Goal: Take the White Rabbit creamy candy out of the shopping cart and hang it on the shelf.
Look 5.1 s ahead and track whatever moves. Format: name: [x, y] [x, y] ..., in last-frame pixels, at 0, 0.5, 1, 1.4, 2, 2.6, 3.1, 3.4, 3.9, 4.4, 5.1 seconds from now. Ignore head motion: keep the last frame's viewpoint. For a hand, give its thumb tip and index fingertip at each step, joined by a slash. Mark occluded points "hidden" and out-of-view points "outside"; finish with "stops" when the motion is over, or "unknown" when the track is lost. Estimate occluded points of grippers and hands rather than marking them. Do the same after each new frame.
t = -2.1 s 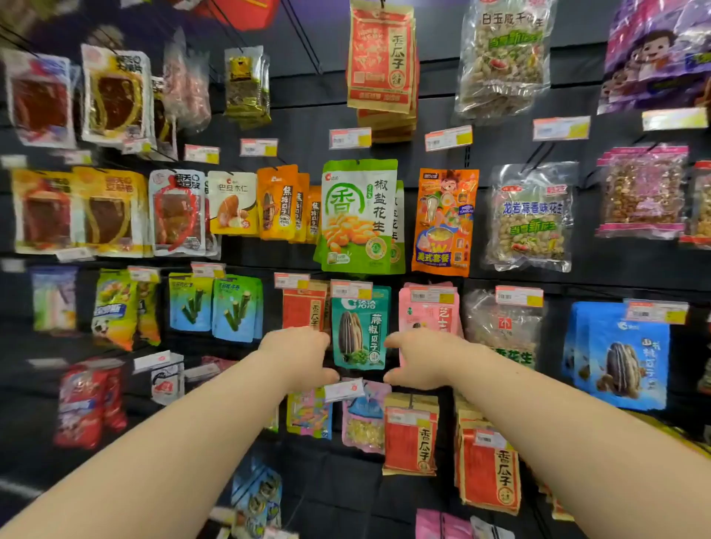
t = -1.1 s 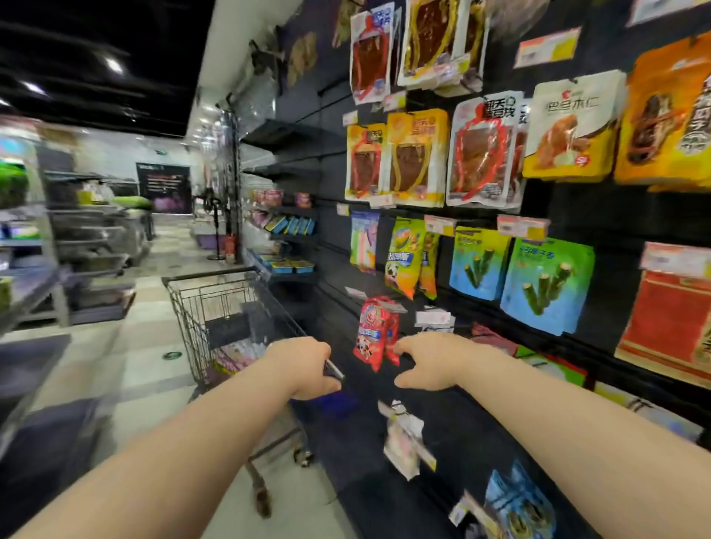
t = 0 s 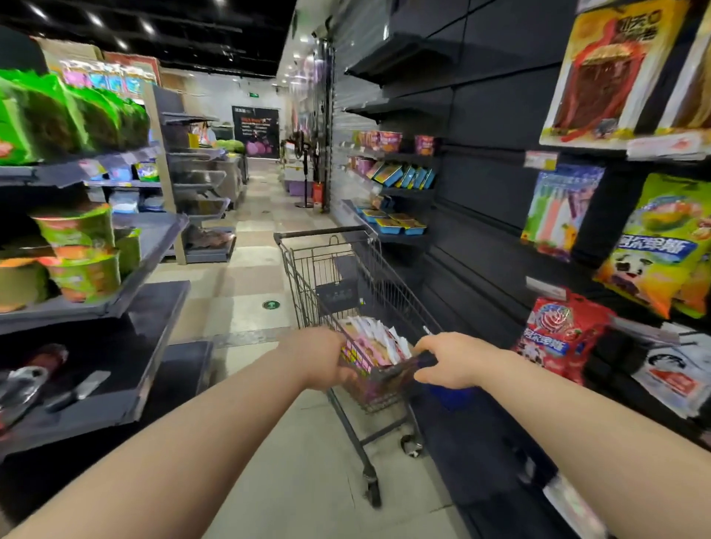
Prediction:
White Rabbit candy bag: hidden hidden [400, 342] [400, 342] [400, 342] [400, 342] [397, 350] [392, 345] [384, 344] [386, 332] [417, 308]
White Rabbit candy bag: hidden hidden [389, 356] [389, 356] [389, 356] [389, 356] [384, 358] [378, 354] [367, 347] [368, 338] [407, 314]
left hand: [354, 369]/[341, 350] [336, 313]/[328, 301] [366, 285]/[359, 276] [377, 283]/[375, 278] [381, 289]/[382, 289] [385, 323]/[390, 318] [392, 337]/[389, 334] [384, 338]/[384, 332] [377, 331]/[374, 330] [375, 319]/[376, 321] [410, 292]/[409, 295]
right hand: [411, 371]/[414, 349] [373, 314]/[376, 300] [396, 283]/[400, 279] [416, 289]/[423, 285] [405, 305]/[409, 312] [396, 341]/[401, 345] [398, 350]/[407, 358] [390, 345]/[390, 352] [380, 347]/[397, 351] [390, 334]/[398, 335] [425, 309]/[432, 311]

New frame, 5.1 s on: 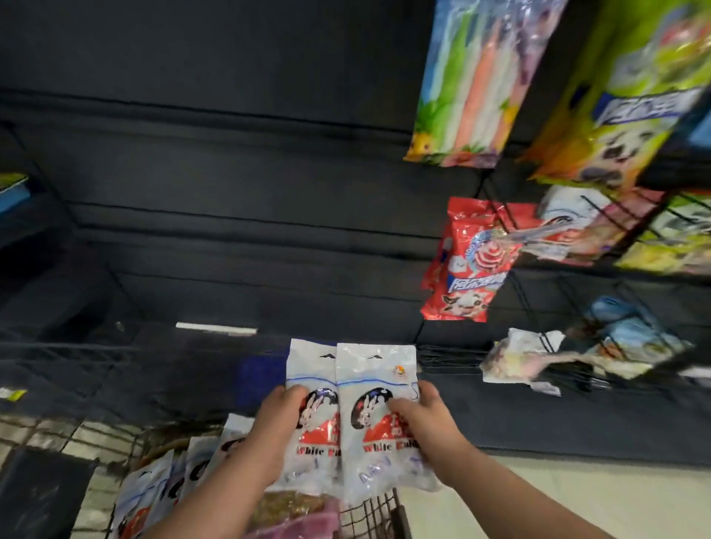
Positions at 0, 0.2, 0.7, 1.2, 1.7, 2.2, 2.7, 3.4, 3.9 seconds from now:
White Rabbit candy bag: [379, 418] [443, 418] [578, 391] [680, 341] [667, 304] [655, 294] [660, 286] [635, 281] [613, 272]
White Rabbit candy bag: [312, 418] [367, 402] [479, 369] [583, 339] [577, 325] [576, 320] [579, 322] [580, 327] [559, 331]
left hand: [306, 392]/[312, 402] [367, 374]/[373, 380] [497, 337]/[495, 344] [606, 308]/[603, 310] [595, 297]/[588, 295] [581, 292]/[591, 293] [579, 296]/[591, 296] [580, 299]/[580, 299] [553, 308]/[558, 306]
right hand: [388, 404]/[398, 392] [452, 404]/[460, 392] [583, 370]/[582, 362] [686, 317]/[677, 316] [673, 284]/[671, 283] [662, 275]/[659, 274] [667, 271]/[661, 269] [643, 262]/[637, 261] [623, 257]/[615, 255]

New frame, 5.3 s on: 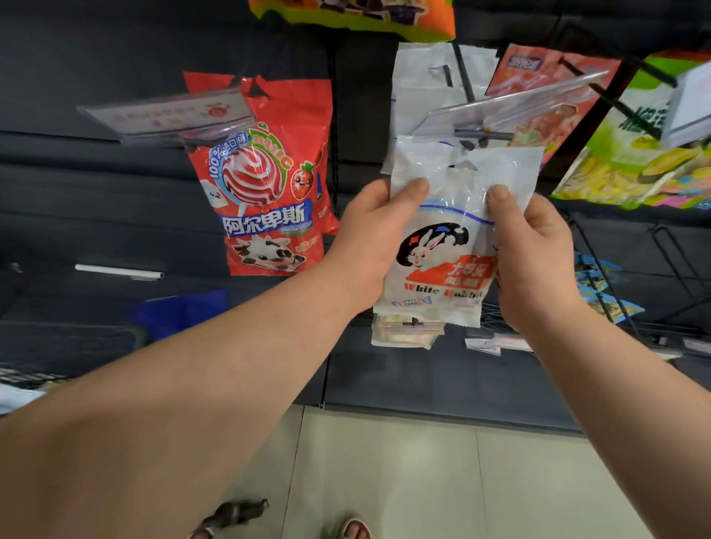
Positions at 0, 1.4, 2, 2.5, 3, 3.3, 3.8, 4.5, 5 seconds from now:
White Rabbit candy bag: [450, 231] [454, 213] [434, 189] stops
White Rabbit candy bag: [17, 398] [17, 398] [17, 398] [17, 398] [17, 398] [17, 398] [17, 398] outside [4, 437]
left hand: [423, 188]/[426, 192] [424, 161]/[424, 166] [417, 147]/[413, 152] [347, 259]/[326, 197] [118, 357]/[73, 292] [26, 416]/outside outside outside outside
right hand: [490, 187]/[480, 196] [488, 159]/[477, 172] [478, 149]/[476, 171] [367, 267]/[388, 221] [185, 322]/[196, 260] [87, 374]/[99, 315] outside/[17, 406] outside/[29, 422] outside/[50, 415]

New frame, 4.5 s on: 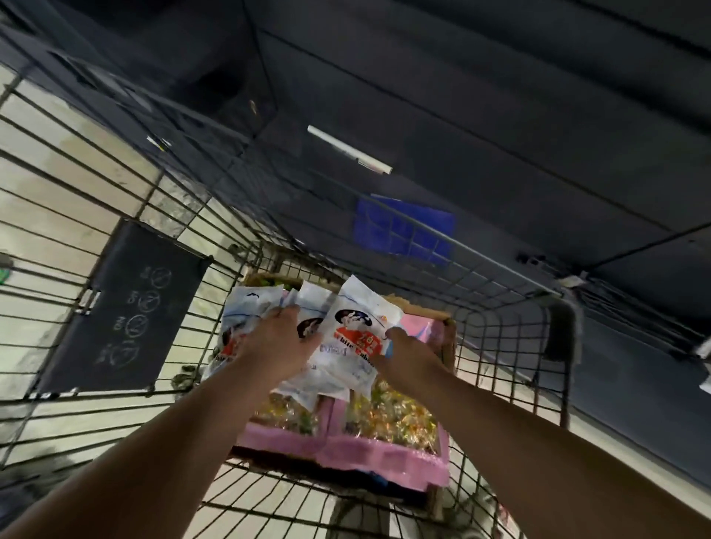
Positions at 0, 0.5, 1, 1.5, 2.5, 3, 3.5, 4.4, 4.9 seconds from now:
White Rabbit candy bag: [355, 333] [355, 334] [370, 363] [434, 393] hidden hidden hidden hidden hidden
White Rabbit candy bag: [309, 333] [313, 336] [324, 358] [364, 394] outside outside outside outside outside
left hand: [323, 330]/[292, 300] [332, 321]/[311, 303] [328, 339]/[323, 327] [365, 360]/[367, 351] outside unknown
right hand: [367, 351]/[387, 335] [345, 346]/[382, 325] [361, 386]/[387, 350] [437, 398]/[454, 360] unknown

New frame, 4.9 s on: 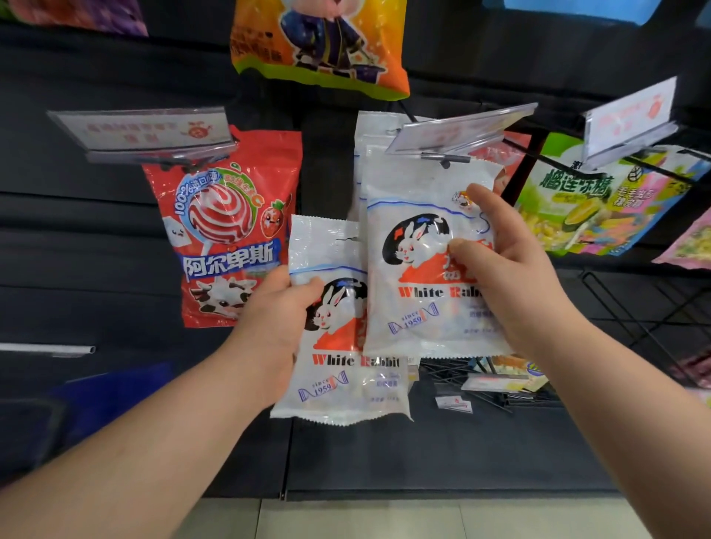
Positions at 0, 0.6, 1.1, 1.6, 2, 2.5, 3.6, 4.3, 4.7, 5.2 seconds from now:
White Rabbit candy bag: [431, 256] [426, 249] [432, 252] [428, 251] [423, 244] [420, 241] [412, 234] [420, 237] [419, 236] [412, 222]
White Rabbit candy bag: [337, 320] [342, 322] [338, 319] [339, 322] [336, 321] [323, 319] [303, 322] [301, 322] [306, 325] [317, 314]
left hand: [323, 279]/[329, 270] [324, 281]/[332, 268] [320, 278]/[325, 268] [322, 284]/[327, 272] [318, 281]/[323, 269] [301, 283]/[307, 272] [276, 289]/[282, 275] [274, 291]/[282, 274] [279, 293]/[287, 276] [289, 285]/[300, 265]
right hand: [449, 238]/[465, 181] [438, 236]/[450, 164] [443, 237]/[447, 166] [440, 233]/[439, 162] [435, 221]/[430, 151] [431, 197]/[439, 164] [430, 180]/[433, 170] [434, 178]/[439, 169] [430, 167]/[434, 164] [439, 189]/[474, 152]

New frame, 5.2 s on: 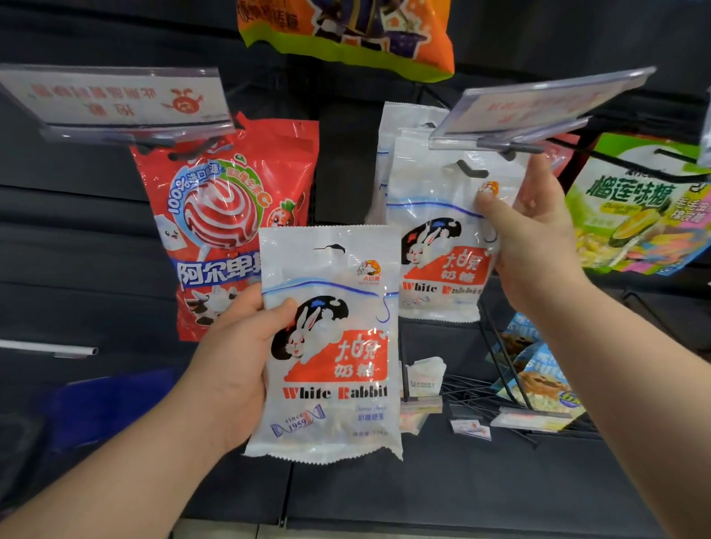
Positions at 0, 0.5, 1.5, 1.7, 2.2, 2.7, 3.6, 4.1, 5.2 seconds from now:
White Rabbit candy bag: [447, 231] [427, 141] [427, 141] [427, 141] [427, 141] [427, 141] [427, 141] [427, 141] hidden
White Rabbit candy bag: [330, 342] [385, 349] [441, 255] [437, 256] [426, 246] [417, 235] [419, 258] stops
left hand: [297, 302]/[311, 277] [381, 309]/[395, 281] [427, 172]/[434, 186] [422, 175]/[429, 190] [402, 202]/[400, 202] [410, 229]/[397, 216] [383, 327]/[354, 271] [188, 470]/[181, 319] unknown
right hand: [482, 192]/[525, 150] [495, 254]/[461, 266] [511, 174]/[504, 179] [505, 180]/[498, 183] [491, 194]/[495, 208] [453, 227]/[464, 220] [445, 326]/[464, 277] [313, 512]/[339, 352] unknown

